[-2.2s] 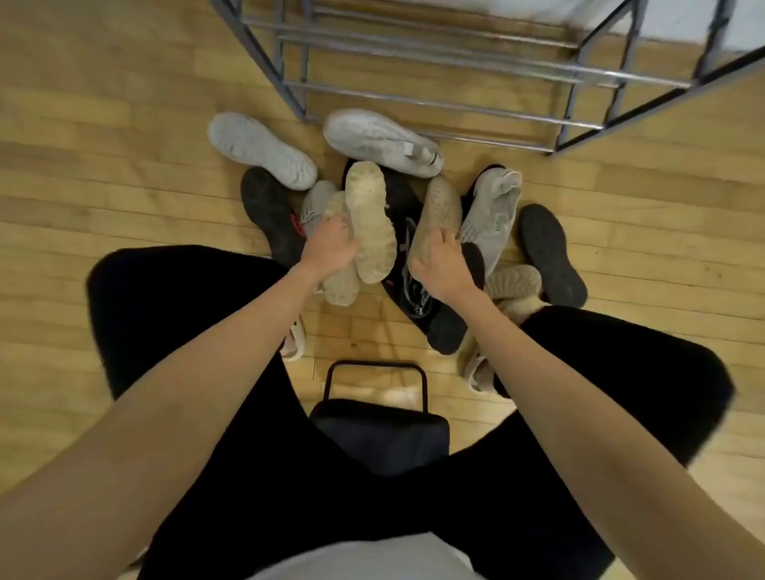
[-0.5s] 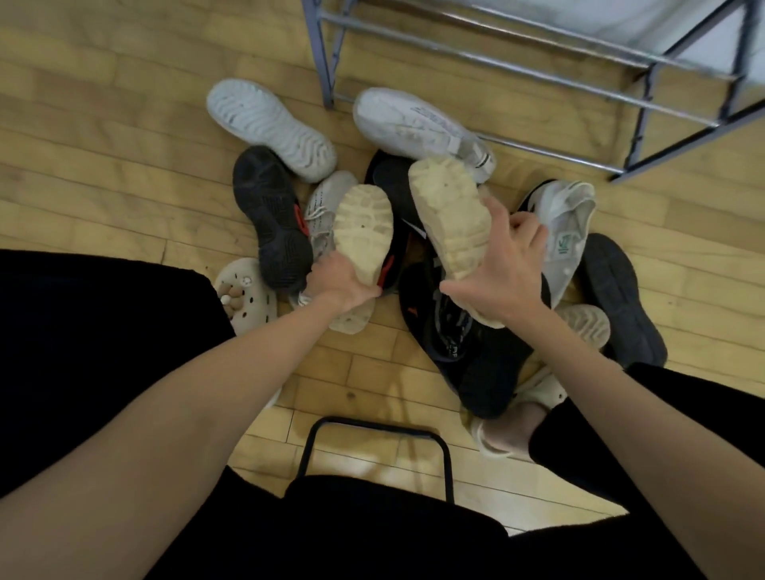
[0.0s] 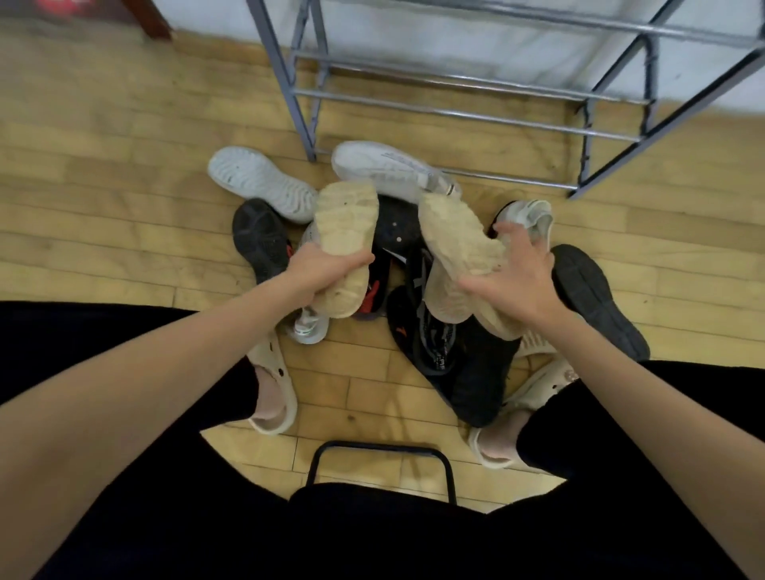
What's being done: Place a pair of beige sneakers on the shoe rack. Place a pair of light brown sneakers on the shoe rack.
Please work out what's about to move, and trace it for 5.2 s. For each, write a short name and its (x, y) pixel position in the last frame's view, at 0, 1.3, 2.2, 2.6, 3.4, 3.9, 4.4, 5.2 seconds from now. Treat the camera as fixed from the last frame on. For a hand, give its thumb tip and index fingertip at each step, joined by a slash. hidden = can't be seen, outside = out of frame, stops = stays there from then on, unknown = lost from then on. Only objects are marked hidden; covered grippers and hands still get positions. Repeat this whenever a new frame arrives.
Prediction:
beige sneaker: (343, 245) (362, 185) (392, 209) (457, 195) (506, 108) (513, 124) stops
beige sneaker: (469, 261) (478, 268) (540, 209) (545, 183) (555, 138) stops
light brown sneaker: (445, 299) (445, 299) (445, 299) (445, 299) (445, 299) (445, 299) (445, 299) (460, 264)
left hand: (373, 251)/(334, 248) (373, 237)/(328, 193) (405, 196)/(367, 208) (464, 188)/(451, 199) (514, 159)/(498, 119) (506, 182)/(517, 160) (431, 258)/(432, 248) (453, 291)/(446, 285)
right hand: (455, 276)/(492, 227) (505, 251)/(487, 251) (565, 245)/(568, 224) (567, 206)/(565, 195) (566, 172)/(569, 169) (558, 193)/(558, 188) (508, 263)/(515, 243) (524, 311)/(531, 292)

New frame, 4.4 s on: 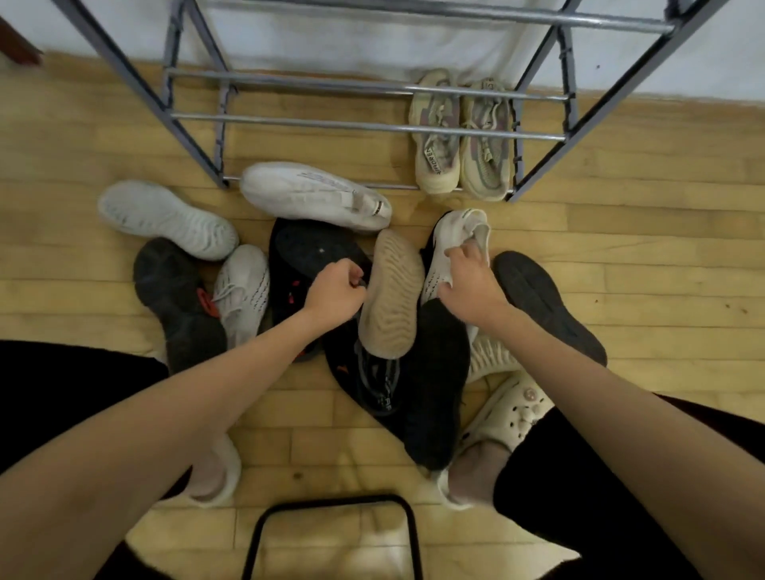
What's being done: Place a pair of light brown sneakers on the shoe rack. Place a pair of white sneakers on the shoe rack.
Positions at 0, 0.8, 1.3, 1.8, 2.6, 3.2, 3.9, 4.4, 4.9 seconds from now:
light brown sneaker: (390, 293) (391, 291) (449, 291) (459, 291) (379, 262) (260, 282) (288, 182) (242, 121) (240, 106)
light brown sneaker: (490, 356) (490, 356) (490, 356) (495, 356) (548, 316) (447, 300) (408, 205) (349, 142) (328, 120)
left hand: (361, 286)/(361, 274) (386, 323)/(382, 314) (409, 337)/(406, 312) (418, 338)/(409, 314) (353, 304)/(333, 272) (288, 279)/(253, 234) (308, 230)/(287, 191) (279, 190)/(267, 162) (269, 173)/(256, 146)
right hand: (445, 283)/(450, 259) (466, 337)/(471, 314) (525, 354)/(505, 317) (505, 357)/(489, 326) (516, 312)/(568, 325) (487, 280)/(446, 294) (409, 220)/(410, 222) (356, 156)/(353, 155) (338, 128)/(336, 134)

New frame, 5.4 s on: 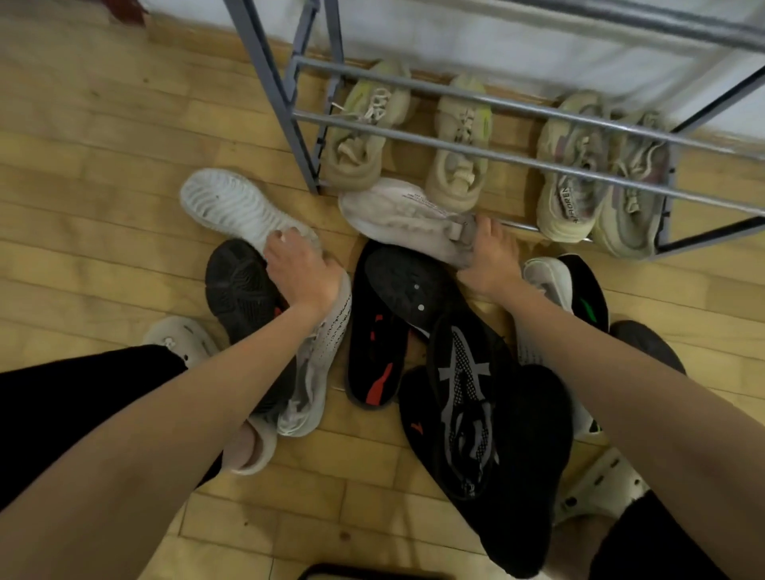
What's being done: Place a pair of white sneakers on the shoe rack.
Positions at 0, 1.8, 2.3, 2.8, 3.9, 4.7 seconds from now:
white sneaker: (247, 215) (254, 215) (303, 291) (332, 303) (398, 309) (582, 230)
white sneaker: (409, 221) (421, 242) (448, 337) (511, 361) (577, 373) outside
left hand: (322, 258)/(291, 233) (311, 216)/(272, 250) (272, 318)/(313, 310) (279, 392)/(322, 355) (406, 433)/(335, 353) (473, 367)/(599, 315)
right hand: (462, 276)/(477, 223) (445, 292)/(477, 233) (493, 362)/(463, 361) (571, 408)/(515, 385) (630, 454)/(568, 402) outside

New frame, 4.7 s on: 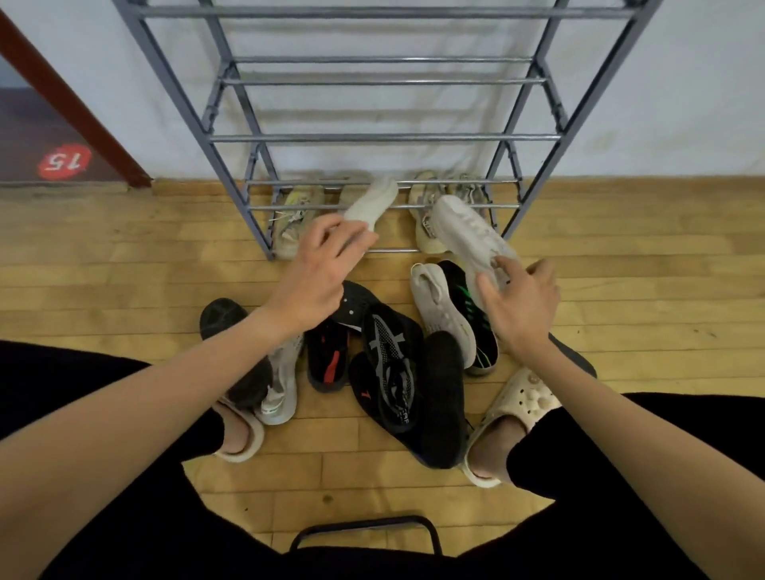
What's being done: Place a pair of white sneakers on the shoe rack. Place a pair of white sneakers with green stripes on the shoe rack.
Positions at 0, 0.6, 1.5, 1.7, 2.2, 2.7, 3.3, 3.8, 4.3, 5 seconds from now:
white sneaker: (365, 213) (392, 157) (403, 175) stops
white sneaker: (473, 242) (481, 167) (473, 175) stops
white sneaker with green stripes: (281, 377) (281, 377) (281, 377) (281, 377) (281, 377) (281, 345) (291, 340) (341, 304) (356, 318) (334, 308)
white sneaker with green stripes: (441, 311) (441, 311) (441, 311) (441, 311) (441, 311) (441, 311) (441, 311) (441, 311) (439, 312) (396, 293)
left hand: (331, 272)/(364, 234) (396, 197)/(414, 186) (371, 249)/(389, 230) (319, 292)/(328, 269) (274, 361)/(258, 354) (267, 389)/(278, 384) (314, 354)/(288, 359) (312, 334)/(329, 313) (331, 326)/(338, 322) (327, 318)/(320, 313)
right hand: (482, 274)/(498, 261) (478, 195)/(495, 190) (450, 250)/(454, 223) (417, 298)/(420, 275) (355, 362)/(348, 339) (356, 353)/(353, 325) (383, 338)/(385, 315) (440, 322)/(460, 295) (417, 287)/(440, 269) (413, 282)/(411, 278)

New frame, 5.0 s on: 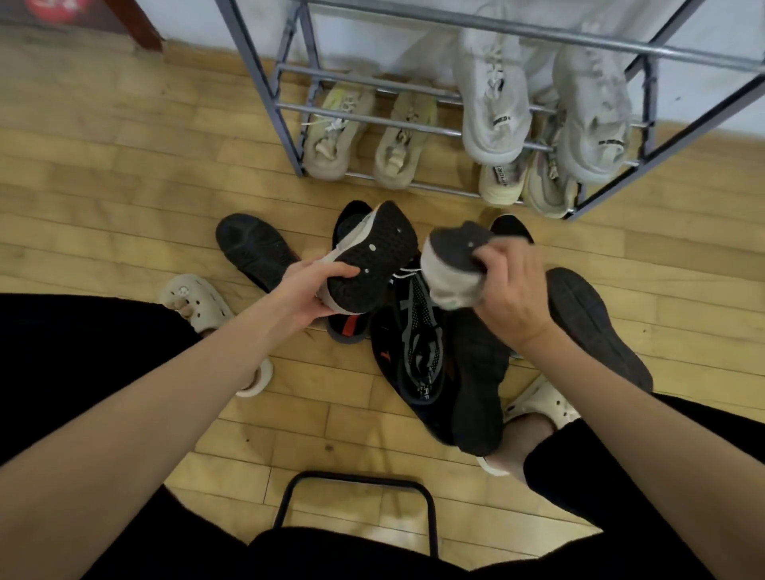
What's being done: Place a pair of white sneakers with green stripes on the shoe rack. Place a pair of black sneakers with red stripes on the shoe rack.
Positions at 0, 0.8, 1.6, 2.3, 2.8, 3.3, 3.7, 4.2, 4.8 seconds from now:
white sneaker with green stripes: (368, 258) (354, 281) (381, 285) (290, 115) (308, 12) (310, 66) stops
white sneaker with green stripes: (455, 265) (438, 317) (497, 284) (428, 142) (409, 32) (405, 65) stops
black sneaker with red stripes: (349, 281) (349, 281) (349, 281) (349, 281) (349, 281) (349, 281) (349, 281) (349, 281) (330, 260)
left hand: (360, 274)/(351, 262) (343, 267)/(360, 290) (374, 299)/(385, 297) (271, 135)/(280, 123) (309, 59)/(308, 50) (289, 107)/(296, 112) (298, 252)/(295, 250) (312, 277)/(252, 280) (316, 278)/(262, 291)
right hand: (480, 254)/(480, 249) (391, 345)/(466, 324) (520, 316)/(549, 324) (459, 182)/(468, 172) (426, 78)/(416, 70) (420, 117)/(425, 113) (396, 280)/(402, 268) (377, 313)/(384, 290) (315, 328)/(365, 282)

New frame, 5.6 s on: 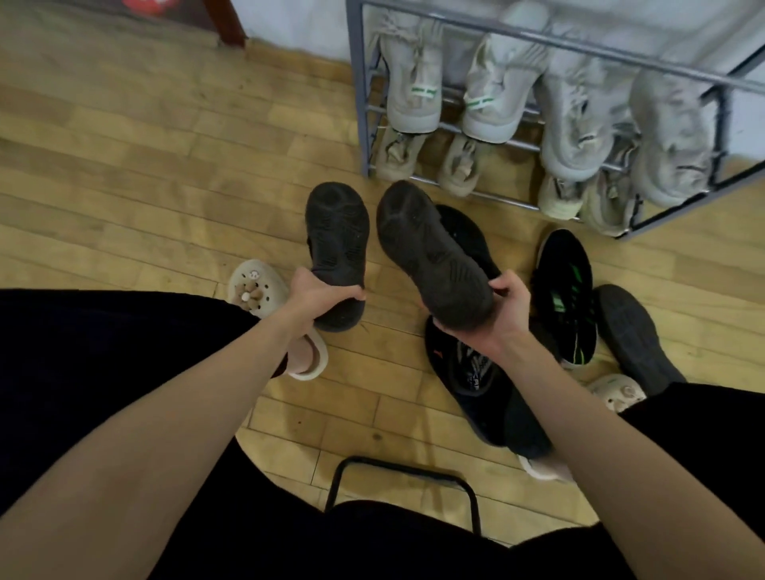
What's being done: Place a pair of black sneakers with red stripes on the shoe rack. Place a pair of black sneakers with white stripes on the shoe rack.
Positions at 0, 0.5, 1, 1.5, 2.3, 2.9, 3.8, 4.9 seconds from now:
black sneaker with red stripes: (337, 255) (389, 260) (398, 246) (436, 88) outside outside hidden hidden
black sneaker with red stripes: (434, 256) (492, 273) (552, 282) (683, 156) outside outside outside hidden
black sneaker with white stripes: (472, 365) (472, 365) (472, 365) (472, 365) (472, 365) (472, 365) (477, 328) (446, 294)
black sneaker with dark sole: (530, 413) (530, 413) (530, 413) (530, 413) (530, 413) (530, 413) (530, 413) (539, 387)
left hand: (369, 292)/(323, 276) (410, 310)/(369, 278) (413, 252)/(392, 245) (433, 190)/(397, 114) (423, 21)/outside (441, 131)/(444, 106) (485, 339)/(458, 312) (430, 307)/(418, 294)
right hand: (479, 283)/(445, 273) (534, 309)/(490, 289) (573, 283)/(551, 285) (623, 265)/(662, 195) (549, 44)/outside (559, 199)/(595, 142) (529, 353)/(537, 329) (517, 365)/(564, 351)

